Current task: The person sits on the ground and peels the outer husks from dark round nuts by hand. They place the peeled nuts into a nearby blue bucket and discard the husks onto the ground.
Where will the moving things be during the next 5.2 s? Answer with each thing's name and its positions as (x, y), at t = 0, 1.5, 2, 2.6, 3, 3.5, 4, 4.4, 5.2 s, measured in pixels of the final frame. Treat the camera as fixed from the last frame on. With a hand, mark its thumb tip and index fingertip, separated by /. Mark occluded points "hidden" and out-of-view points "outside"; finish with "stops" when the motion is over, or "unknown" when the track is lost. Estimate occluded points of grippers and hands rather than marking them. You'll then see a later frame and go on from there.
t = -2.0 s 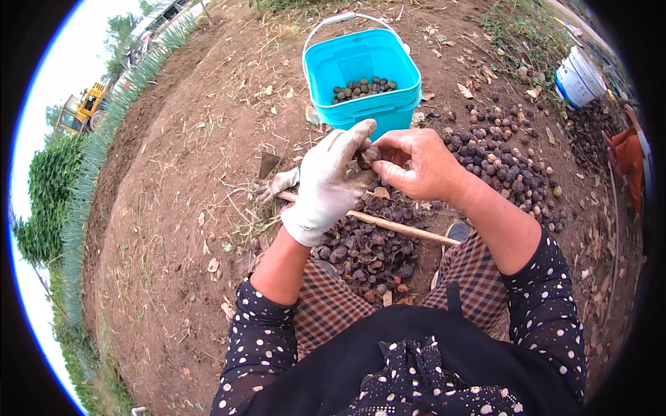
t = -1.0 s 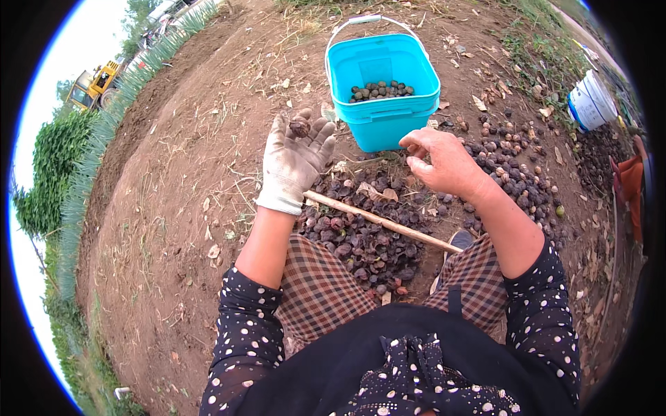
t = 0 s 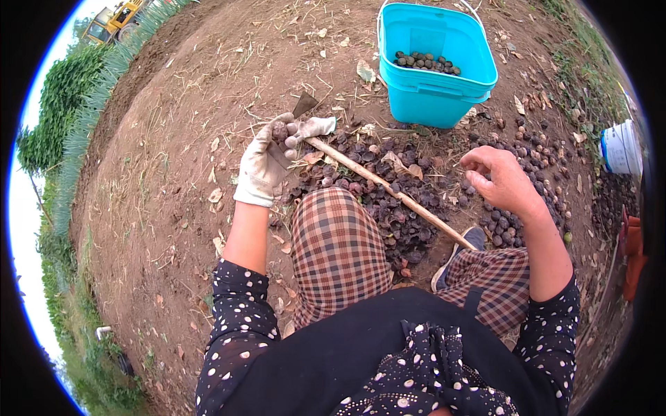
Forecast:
brown walnut: (280, 132) (256, 180) (251, 179) (251, 178) (256, 173) (263, 174) (252, 185) (252, 185) (260, 177)
wooden-handled hoe: (387, 187) (371, 169) (366, 156) (375, 137) (373, 129) (324, 152) (315, 185) (319, 183) (344, 165)
loose white work glove with green cuff: (312, 128) (312, 128) (308, 124) (314, 100) (332, 121) stops
left hand: (267, 123)/(289, 118) (276, 189)/(276, 186) (259, 185)/(257, 184) (270, 186)/(261, 179) (274, 182)/(273, 183) (287, 182)/(278, 185) (273, 195)/(268, 196) (271, 208)/(268, 210) (283, 181)/(275, 181)
right hand: (472, 175)/(467, 164) (441, 228)/(450, 217) (409, 169)/(413, 189) (424, 166)/(436, 172) (437, 173)/(450, 179) (355, 174)/(368, 171) (351, 200)/(360, 198) (352, 193)/(365, 190) (379, 182)/(390, 187)

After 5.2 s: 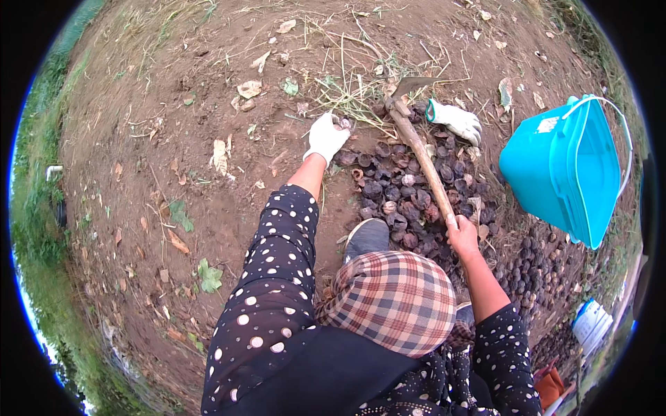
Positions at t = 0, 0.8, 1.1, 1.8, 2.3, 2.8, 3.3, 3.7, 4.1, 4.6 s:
brown walnut: (342, 122) (414, 194) (412, 197) (367, 167) (344, 125) stops
wooden-handled hoe: (429, 170) (449, 184) (449, 184) (441, 188) (437, 183) (438, 183) (442, 184) (452, 179) (433, 183) (418, 190)
left hand: (348, 130)/(336, 121) (407, 212)/(410, 186) (416, 217)/(417, 184) (378, 176)/(373, 154) (345, 131)/(341, 115) (342, 129)/(338, 119) (345, 132)/(338, 119) (343, 130)/(338, 121) (343, 134)/(336, 121) (362, 141)/(358, 140)
right hand: (448, 217)/(453, 227) (420, 204)/(410, 201) (417, 207)/(422, 191) (451, 223)/(463, 213) (456, 236)/(462, 226) (455, 226)/(460, 214) (449, 235)/(451, 225) (471, 210)/(454, 225) (440, 233)/(445, 235) (429, 241)/(440, 241)

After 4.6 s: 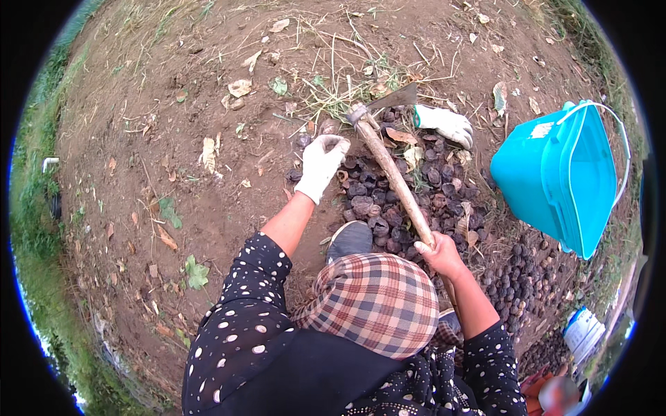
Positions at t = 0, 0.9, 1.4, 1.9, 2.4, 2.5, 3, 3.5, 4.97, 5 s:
brown walnut: (329, 128) (329, 128) (324, 128) (377, 150) (462, 217) (475, 218) (502, 242) (519, 241) (505, 283) (507, 288)
wooden-handled hoe: (404, 192) (382, 188) (418, 177) (443, 179) (455, 169) stops
left hand: (346, 143)/(343, 141) (288, 154)/(298, 155) (328, 133)/(317, 119) (381, 163)/(377, 132) (453, 228)/(460, 173) (466, 224)/(469, 176) (489, 242)/(491, 199) (502, 227)/(493, 203) (469, 271)/(517, 226) (470, 274)/(520, 229)
right hand: (414, 245)/(425, 245) (406, 235)/(418, 240) (432, 224)/(437, 235) (444, 215)/(454, 198) (451, 221)/(462, 197) (459, 222)/(472, 201) (483, 243)/(502, 227) (504, 245)/(499, 220) (502, 257)/(505, 240) (504, 259)/(507, 240)

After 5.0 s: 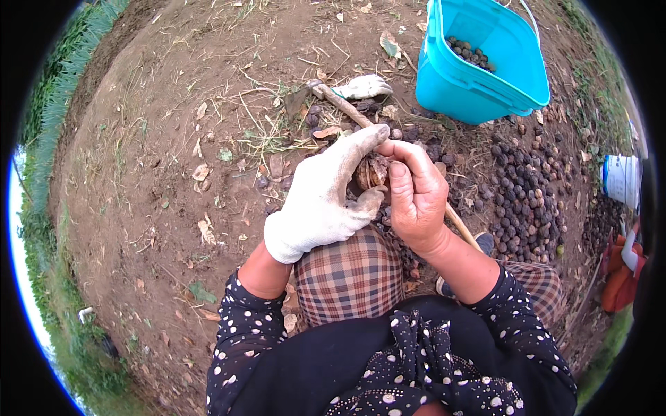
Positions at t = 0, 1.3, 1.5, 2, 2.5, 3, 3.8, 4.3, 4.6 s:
brown walnut: (371, 174) (448, 217) (445, 224) (435, 226) (444, 240) (439, 252) (437, 237) (430, 232) (424, 227)
left hand: (373, 188)/(381, 129) (454, 226)/(441, 179) (451, 240)/(439, 180) (446, 250)/(438, 181) (444, 249)/(437, 200) (441, 248)/(436, 204) (444, 222)/(436, 204) (421, 190)/(428, 194) (414, 182)/(426, 192)
right hand: (392, 159)/(383, 145) (446, 237)/(456, 203) (443, 252)/(462, 200) (453, 234)/(465, 232) (451, 241)/(460, 241) (447, 250)/(461, 244) (448, 244)/(456, 227) (441, 245)/(457, 228) (435, 240)/(453, 221)

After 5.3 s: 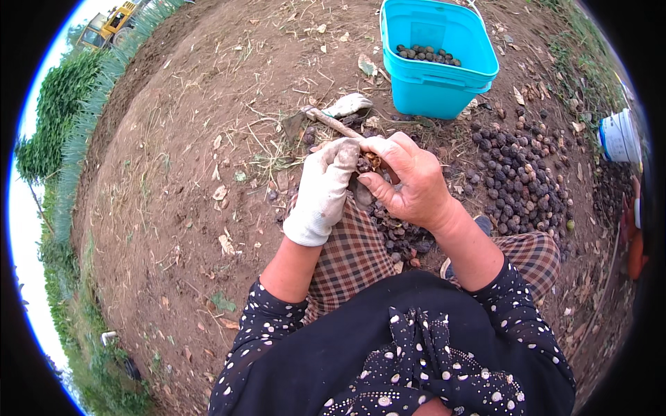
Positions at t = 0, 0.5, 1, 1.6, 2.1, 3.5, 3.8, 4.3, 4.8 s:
brown walnut: (367, 163) (362, 171) (365, 175) (353, 172) (357, 172) (371, 153) (370, 155) (360, 151) (362, 164)
left hand: (353, 144)/(370, 147) (342, 143)/(375, 139) (345, 150)/(369, 143) (334, 137)/(355, 149) (324, 137)/(354, 142) (370, 162)/(368, 144) (362, 158)/(368, 145) (358, 161)/(366, 142) (359, 182)/(373, 147)
right hand: (363, 177)/(366, 142) (371, 178)/(363, 154) (371, 185)/(371, 155) (365, 182)/(366, 162) (371, 176)/(378, 164) (390, 155)/(394, 141) (386, 150)/(383, 145) (407, 134)/(395, 128) (512, 352)/(492, 353)

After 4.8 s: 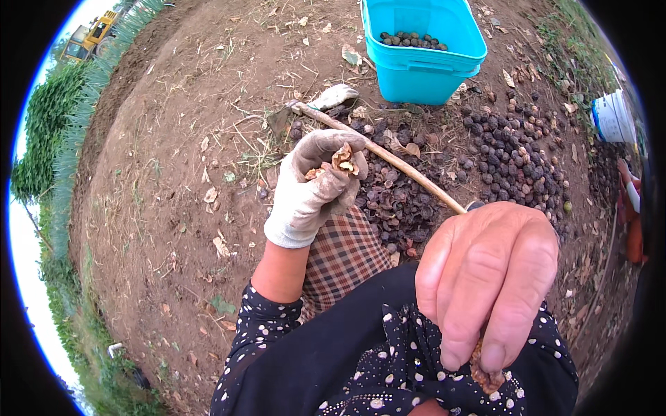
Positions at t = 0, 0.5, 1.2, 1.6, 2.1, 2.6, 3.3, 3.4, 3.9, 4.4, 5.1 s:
brown walnut: (342, 160) (348, 165) (349, 171) (358, 153) (356, 166) (354, 166) (378, 145) (384, 144) (392, 138) (427, 122) (479, 122)
left hand: (338, 180)/(353, 141) (349, 181)/(354, 145) (372, 183)/(361, 125) (366, 170)/(356, 138) (370, 183)/(353, 148) (367, 184)/(345, 147) (357, 169)/(336, 140) (350, 162)/(327, 131) (337, 147)/(322, 120) (311, 139)/(305, 121) (307, 156)/(306, 141)
right hand: (509, 361)/(487, 363) (533, 372)/(499, 392) (359, 171)/(348, 155) (367, 151)/(365, 141) (362, 160)/(365, 151) (372, 164)/(363, 148) (394, 133)/(364, 131) (398, 130)/(370, 128) (411, 113)/(366, 109) (452, 103)/(418, 95) (489, 121)/(486, 120)

